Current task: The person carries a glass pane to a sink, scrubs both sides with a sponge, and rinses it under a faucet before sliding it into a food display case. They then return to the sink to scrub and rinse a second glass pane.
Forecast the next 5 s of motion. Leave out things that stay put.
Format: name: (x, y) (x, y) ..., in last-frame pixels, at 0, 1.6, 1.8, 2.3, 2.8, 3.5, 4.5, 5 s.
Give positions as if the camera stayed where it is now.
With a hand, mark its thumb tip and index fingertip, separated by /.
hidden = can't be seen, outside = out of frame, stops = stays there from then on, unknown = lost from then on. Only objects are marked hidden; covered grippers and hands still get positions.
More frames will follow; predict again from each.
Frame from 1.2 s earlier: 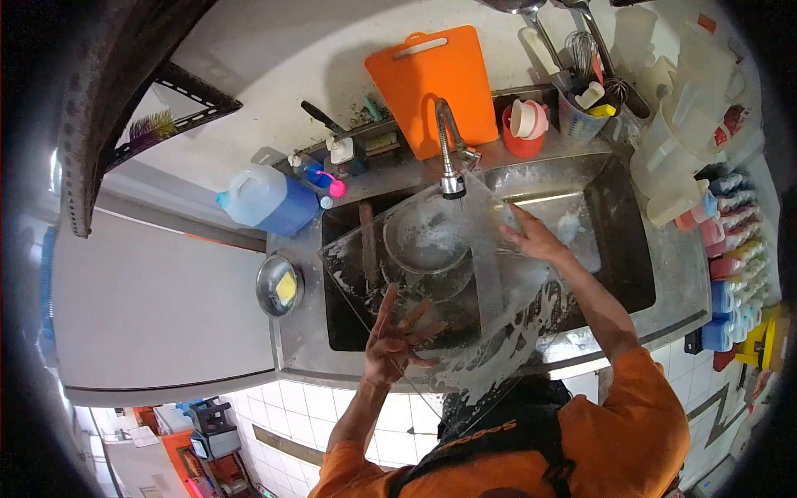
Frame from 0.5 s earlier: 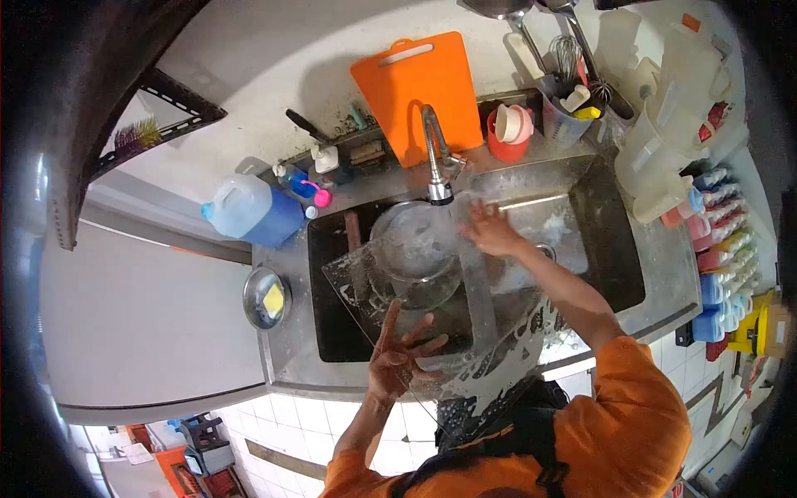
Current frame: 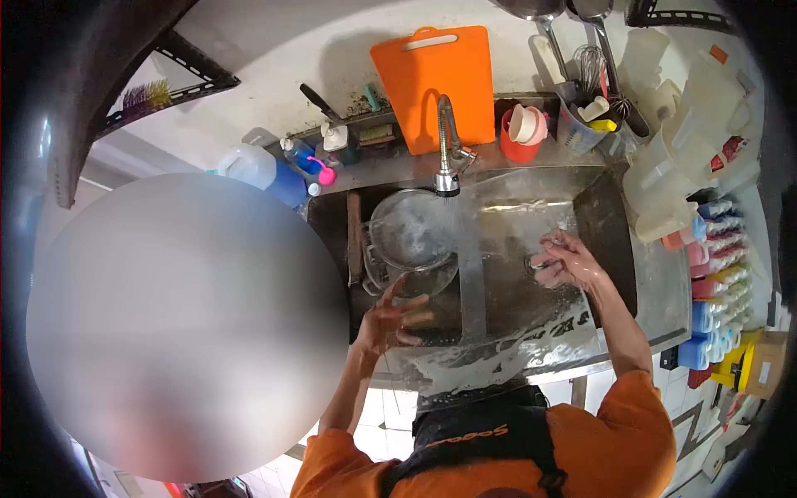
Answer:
clear glass pane: (473, 286) (481, 300) (473, 300) (467, 300) (464, 284) (455, 290) (452, 300) (462, 300)
left hand: (398, 314)/(405, 277) (405, 276)/(411, 269) (402, 279)/(405, 276) (394, 282)/(397, 279) (384, 354)/(364, 339) (438, 492)/(443, 492) outside outside
right hand: (548, 244)/(542, 242) (552, 266)/(545, 263) (538, 267)/(536, 267) (527, 272)/(526, 270) (466, 186)/(458, 192) (425, 349)/(426, 327) (401, 379)/(417, 355) (407, 378)/(416, 357)

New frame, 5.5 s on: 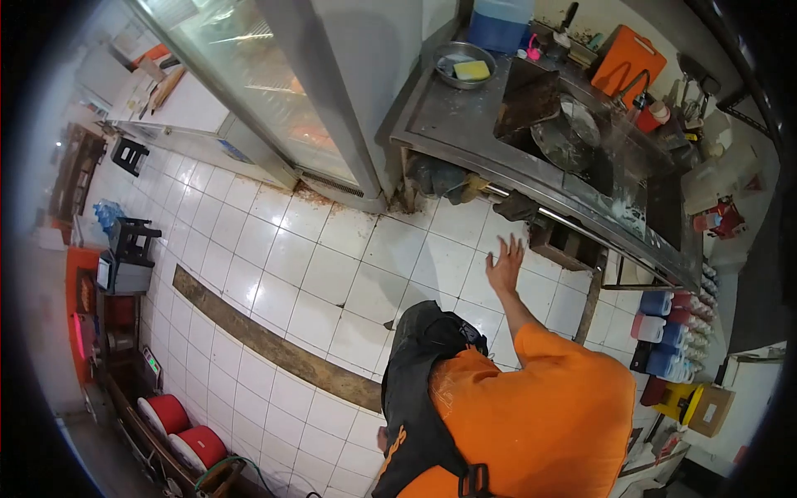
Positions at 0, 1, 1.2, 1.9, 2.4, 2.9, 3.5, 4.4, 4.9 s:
left hand: (374, 430)/(374, 427) (467, 304)/(455, 294) (570, 228)/(566, 205) (581, 224)/(578, 204) (499, 367)/(481, 372) (484, 425)/(481, 427) (364, 460)/(359, 461) outside (281, 480)/(286, 478)
right hand: (494, 253)/(505, 236) (642, 154)/(646, 147) (612, 118)/(613, 113) (610, 115)/(610, 114) (663, 151)/(662, 156) (574, 239)/(574, 236) (439, 304)/(443, 305) (209, 470)/(212, 471) (204, 484)/(205, 487)

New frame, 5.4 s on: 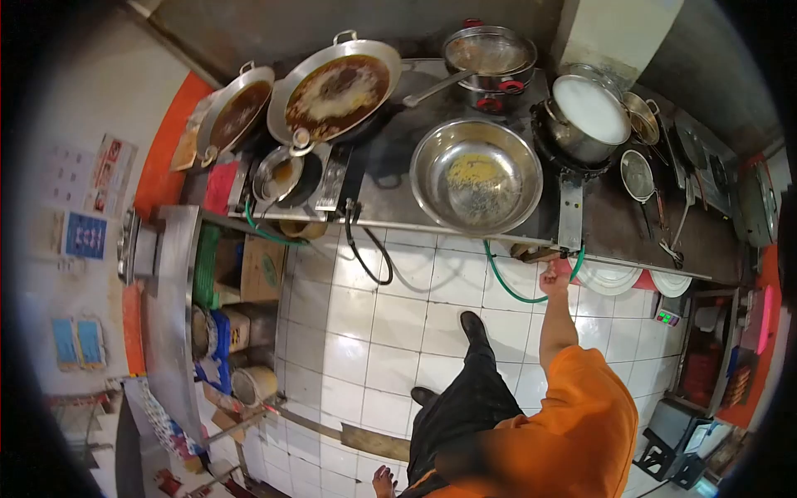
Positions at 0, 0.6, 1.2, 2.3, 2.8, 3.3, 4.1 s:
left hand: (387, 468)/(383, 465) (433, 497)/(425, 496) outside outside outside outside outside
right hand: (561, 267)/(552, 267) (417, 372)/(427, 377) (252, 439)/(255, 436) outside outside outside outside

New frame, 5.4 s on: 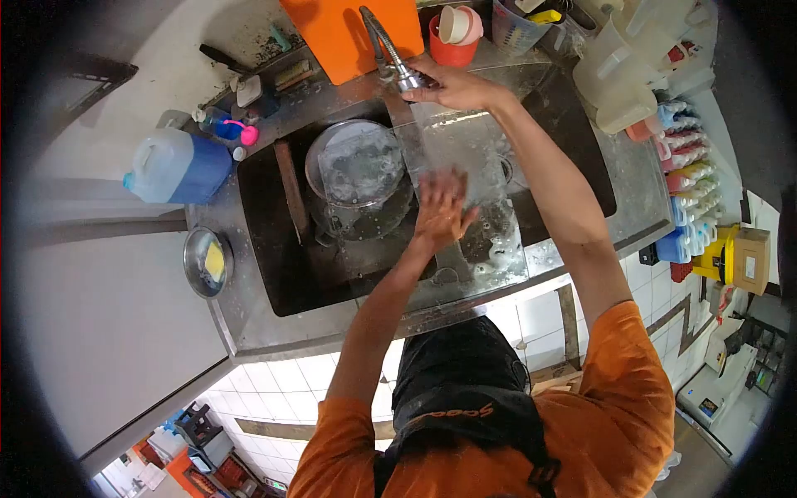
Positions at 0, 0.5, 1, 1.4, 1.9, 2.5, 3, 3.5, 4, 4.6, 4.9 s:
clear glass pane: (430, 227) (437, 230) (425, 239) (424, 234) (421, 210) (460, 193) (409, 195) (367, 206) (408, 247) (473, 197) (447, 184)
left hand: (466, 200)/(448, 169) (432, 199)/(409, 172) (480, 224)/(468, 190) (368, 238)/(343, 225) (358, 250)/(353, 233) (379, 224)/(375, 202) (328, 221)/(324, 195) (291, 249)/(284, 220) (324, 299)/(321, 276) (380, 224)/(384, 207) (355, 204)/(359, 192)
right hand: (407, 97)/(404, 69) (396, 102)/(399, 76) (495, 243)/(512, 217) (475, 212)/(494, 185) (502, 179)/(498, 193) (535, 154)/(537, 159) (491, 133)/(488, 144) (465, 146)/(447, 152) (501, 177)/(489, 187) (578, 161)/(564, 168) (551, 155)/(537, 161)

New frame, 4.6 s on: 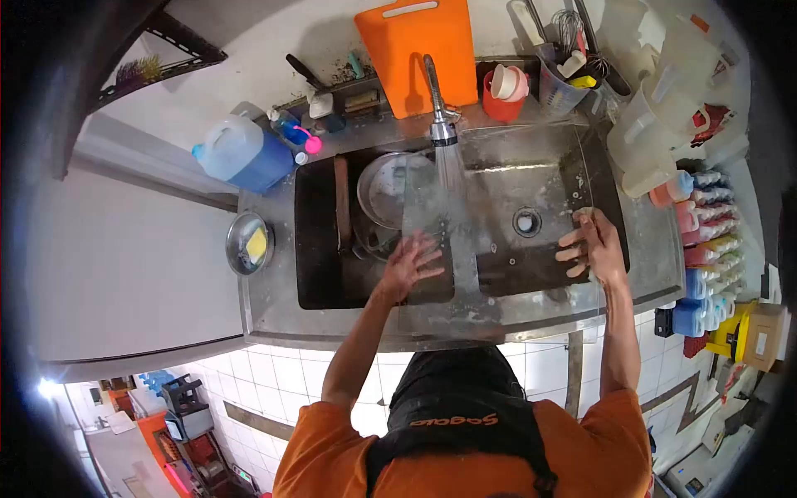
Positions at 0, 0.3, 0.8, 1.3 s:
clear glass pane: (496, 237) (477, 222) (393, 212) (272, 232)
left hand: (412, 244)/(419, 232) (395, 222)/(400, 214) (320, 228)/(315, 210) (228, 315)/(208, 289)
right hand: (585, 212)/(574, 218) (566, 207)/(555, 212) (480, 194)/(468, 194) (394, 169)/(371, 202)

